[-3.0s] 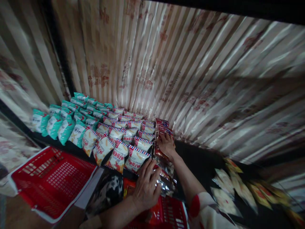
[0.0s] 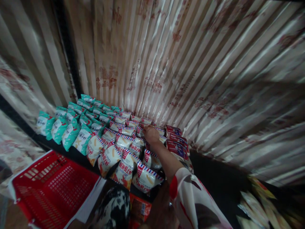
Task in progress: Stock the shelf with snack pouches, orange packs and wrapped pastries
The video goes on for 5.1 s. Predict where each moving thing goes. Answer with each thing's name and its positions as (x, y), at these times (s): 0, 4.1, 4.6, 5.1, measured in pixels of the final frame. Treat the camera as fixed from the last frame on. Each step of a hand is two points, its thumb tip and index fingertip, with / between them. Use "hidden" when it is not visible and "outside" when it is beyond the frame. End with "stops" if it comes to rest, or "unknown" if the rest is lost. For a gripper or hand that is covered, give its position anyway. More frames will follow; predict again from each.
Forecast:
left hand: (178, 205)/(180, 185) (181, 208)/(186, 187) (182, 218)/(184, 196) unknown
right hand: (144, 131)/(144, 131) (145, 138)/(143, 140) (151, 145)/(147, 147) (134, 157)/(134, 157)

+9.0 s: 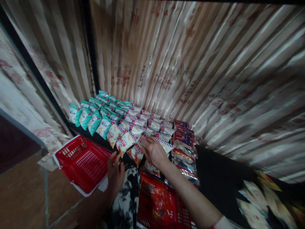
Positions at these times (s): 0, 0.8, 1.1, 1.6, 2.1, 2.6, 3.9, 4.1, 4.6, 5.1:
white snack pouch with striped top: (152, 167) (152, 167) (152, 167) (152, 167) (152, 167) (152, 167) (152, 167) (152, 167) (152, 167) (155, 160)
white and orange snack pouch with striped top: (137, 153) (137, 152) (138, 152) (138, 150) (138, 147) stops
left hand: (121, 163)/(121, 154) (121, 159)/(122, 152) (122, 160)/(123, 152) (121, 160)/(123, 152) (121, 160)/(123, 152) (123, 160)/(125, 152) (137, 159)/(142, 155) stops
right hand: (141, 146)/(139, 141) (145, 140)/(146, 138) (144, 141)/(144, 138) (147, 137)/(144, 136) (146, 136)/(144, 135) (147, 137)/(145, 135) (146, 137)/(144, 136) (152, 138)/(149, 133) (154, 179)/(152, 168) (150, 178)/(149, 164)

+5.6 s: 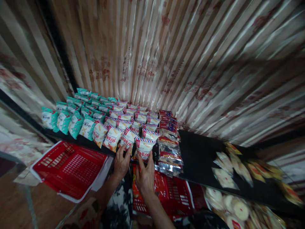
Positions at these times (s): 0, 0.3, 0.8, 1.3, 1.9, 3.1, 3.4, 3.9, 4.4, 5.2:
left hand: (128, 154)/(131, 147) (128, 154)/(131, 148) (128, 155)/(130, 148) (127, 155)/(130, 149) (127, 157)/(131, 150) (128, 150)/(128, 142) (130, 150)/(128, 141) (129, 151)/(128, 143) (130, 152)/(125, 143) (131, 166)/(133, 156)

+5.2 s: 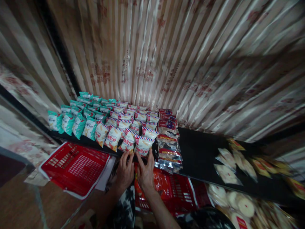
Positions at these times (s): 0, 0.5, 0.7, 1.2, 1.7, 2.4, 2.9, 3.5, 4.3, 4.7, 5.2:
left hand: (131, 163)/(133, 154) (140, 166)/(144, 159) (140, 166)/(145, 158) (139, 165)/(145, 157) (141, 165)/(145, 157) (139, 165)/(146, 156) (139, 173)/(146, 164) (165, 164)/(166, 152) (172, 146)/(169, 135) (170, 146)/(171, 137) (169, 147)/(170, 137)
right hand: (141, 164)/(137, 153) (148, 164)/(147, 150) (153, 152)/(150, 140) (139, 121)/(136, 121) (137, 121)/(131, 120) (169, 125)/(166, 122) (172, 138)/(170, 134) (174, 140)/(171, 136) (176, 138)/(173, 136) (176, 139)/(175, 134) (168, 128)/(172, 122)

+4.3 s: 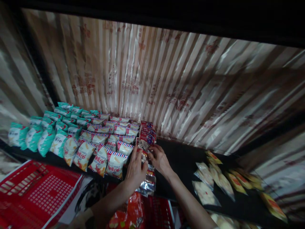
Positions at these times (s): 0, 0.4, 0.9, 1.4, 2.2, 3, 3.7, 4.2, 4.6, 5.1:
left hand: (144, 161)/(142, 149) (143, 162)/(144, 152) (142, 162)/(144, 151) (143, 162)/(143, 152) (145, 164)/(144, 152) (159, 173)/(154, 154) (156, 172)/(153, 155) (160, 173)/(155, 156) (155, 172)/(153, 155) (157, 172)/(152, 155)
right hand: (150, 152)/(149, 150) (151, 153)/(150, 148) (144, 141)/(150, 134) (141, 142)/(146, 135) (142, 140)/(147, 134) (142, 132)/(144, 128) (142, 133)/(144, 128) (144, 134)/(145, 130) (142, 134)/(143, 130) (142, 134)/(142, 130)

